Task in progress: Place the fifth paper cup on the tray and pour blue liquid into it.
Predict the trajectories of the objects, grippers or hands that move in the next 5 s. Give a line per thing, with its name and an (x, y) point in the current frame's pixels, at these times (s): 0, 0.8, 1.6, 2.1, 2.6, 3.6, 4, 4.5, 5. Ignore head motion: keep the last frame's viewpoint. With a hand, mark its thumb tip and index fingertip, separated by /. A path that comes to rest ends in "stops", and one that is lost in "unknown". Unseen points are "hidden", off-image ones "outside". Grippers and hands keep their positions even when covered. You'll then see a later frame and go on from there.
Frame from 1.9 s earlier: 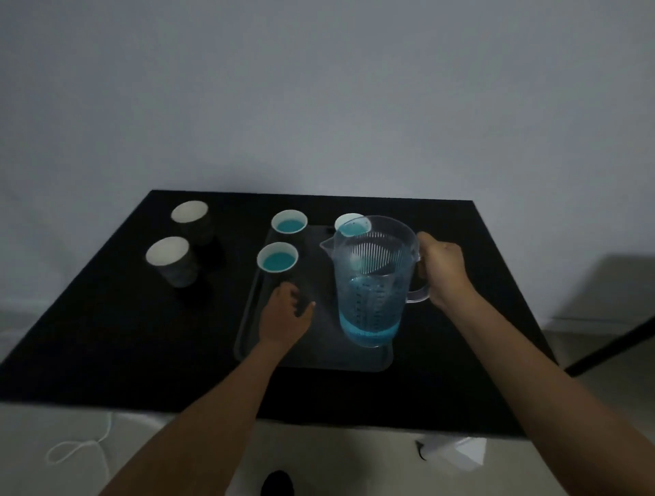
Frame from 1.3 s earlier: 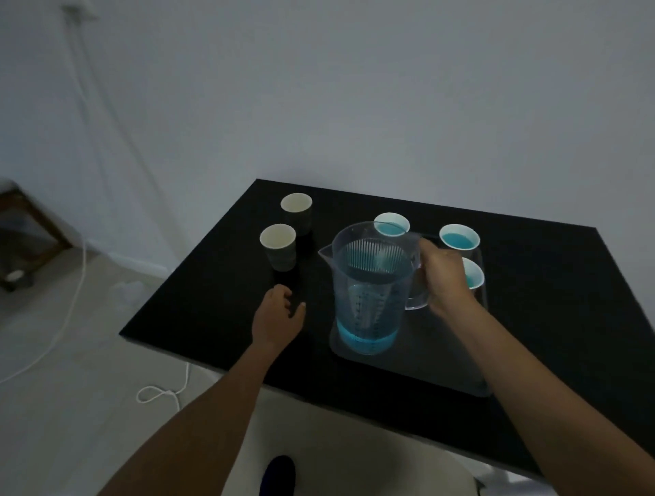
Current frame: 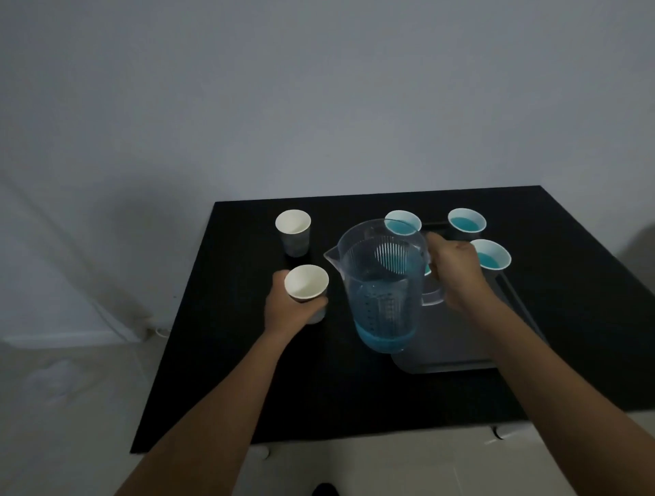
clear plastic measuring pitcher: (384, 286) (454, 308) (466, 304) (469, 299) (470, 296) (470, 285) (468, 285) (452, 289) (471, 302)
gray paper cup with white inside: (308, 291) (359, 334) (372, 334) (371, 335) (370, 333) (365, 329) (364, 327) (365, 321) (391, 328)
left hand: (327, 296)/(296, 273) (371, 346)/(348, 309) (386, 346)/(361, 307) (384, 345)/(359, 307) (382, 343)/(356, 306) (376, 337)/(350, 301) (376, 335)/(350, 300) (373, 329)/(349, 292) (394, 334)/(369, 295)
right hand: (421, 239)/(431, 254) (439, 243)/(453, 254) (432, 242)/(449, 243) (433, 239)/(450, 241) (432, 237)/(449, 240) (429, 226)/(453, 242) (430, 225)/(454, 241) (450, 225)/(465, 247) (515, 258)/(513, 268)

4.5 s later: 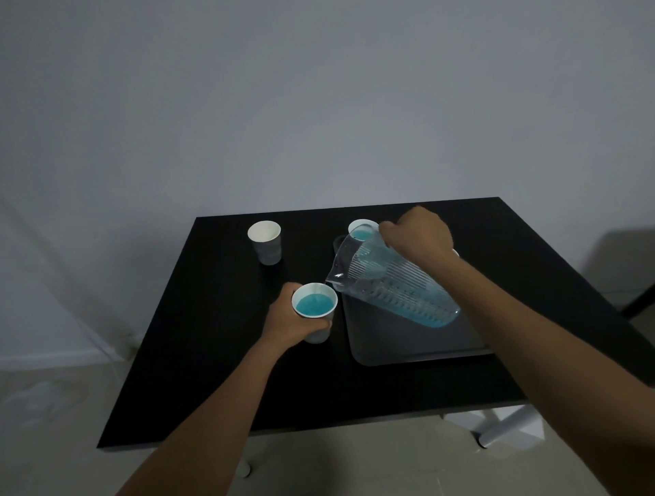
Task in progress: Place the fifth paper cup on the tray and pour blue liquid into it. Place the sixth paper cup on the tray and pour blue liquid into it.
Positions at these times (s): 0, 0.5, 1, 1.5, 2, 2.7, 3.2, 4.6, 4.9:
clear plastic measuring pitcher: (392, 280) (414, 294) (500, 302) (557, 312) (555, 313) (468, 314) (365, 292) (313, 257) (302, 254)
gray paper cup with white inside: (315, 311) (334, 314) (402, 316) (453, 310) (460, 304) (462, 301) stops
gray paper cup with white inside: (266, 242) (266, 242) (266, 242) (266, 242) (266, 242) (266, 242) (266, 242) (263, 246) (248, 267)
left hand: (329, 323)/(308, 291) (348, 327)/(327, 293) (416, 331)/(392, 297) (469, 326)/(447, 292) (476, 323)/(452, 288) (386, 326)/(376, 314) (297, 323)/(287, 311) (278, 247)/(251, 233) (267, 267)/(234, 251)
right hand: (388, 225)/(400, 243) (448, 252)/(449, 262) (554, 278)/(558, 288) (622, 291)/(624, 305) (620, 293)/(629, 309) (513, 274)/(519, 282) (397, 241)/(396, 253) (341, 226)/(341, 228) (332, 222)/(337, 226)

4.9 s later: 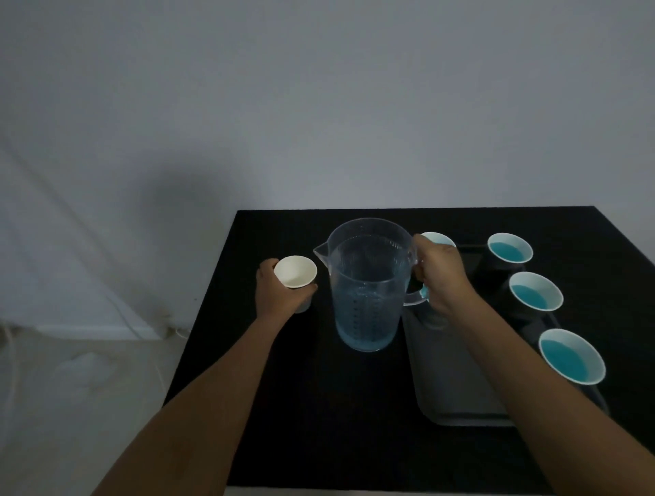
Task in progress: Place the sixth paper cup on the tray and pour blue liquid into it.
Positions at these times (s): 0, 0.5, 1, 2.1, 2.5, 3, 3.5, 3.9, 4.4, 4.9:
clear plastic measuring pitcher: (369, 284) (310, 314) (271, 319) (281, 300) (288, 295) (298, 287) (307, 283) (311, 280) (314, 277) (325, 288)
gray paper cup with white inside: (297, 281) (233, 334) (201, 368) (216, 359) (219, 360) (227, 357) (236, 356) (243, 357) (248, 354) (251, 346)
left hand: (318, 285)/(281, 262) (257, 341)/(218, 323) (224, 374)/(189, 344) (233, 366)/(201, 334) (238, 369)/(206, 337) (245, 365)/(214, 335) (255, 365)/(226, 337) (264, 366)/(234, 338) (271, 354)/(238, 338) (267, 358)/(240, 326)
right hand: (409, 247)/(418, 255) (319, 247)/(337, 267) (228, 261)/(248, 275) (223, 259)/(236, 267) (230, 253)/(243, 262) (234, 247)/(249, 255) (235, 245)/(253, 253) (237, 246)/(257, 255) (240, 242)/(260, 253) (265, 238)/(288, 253)

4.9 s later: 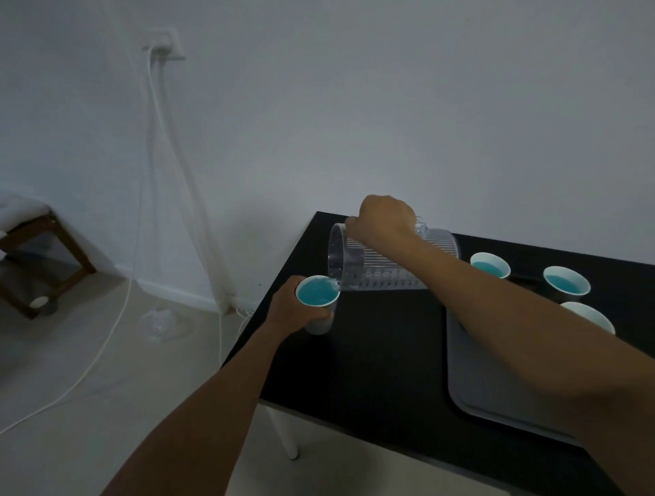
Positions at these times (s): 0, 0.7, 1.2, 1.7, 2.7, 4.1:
clear plastic measuring pitcher: (390, 259) (418, 276) (473, 305) (586, 383) outside outside
gray paper cup with white inside: (318, 302) (345, 292) (380, 308) (448, 364) (507, 362) (499, 358)
left hand: (328, 313)/(312, 286) (356, 304)/(342, 272) (391, 323)/(378, 287) (466, 385)/(445, 337) (533, 380)/(500, 340) (524, 379)/(486, 338)
right hand: (353, 213)/(368, 226) (459, 240)/(453, 254) (532, 279)/(532, 290) outside outside outside

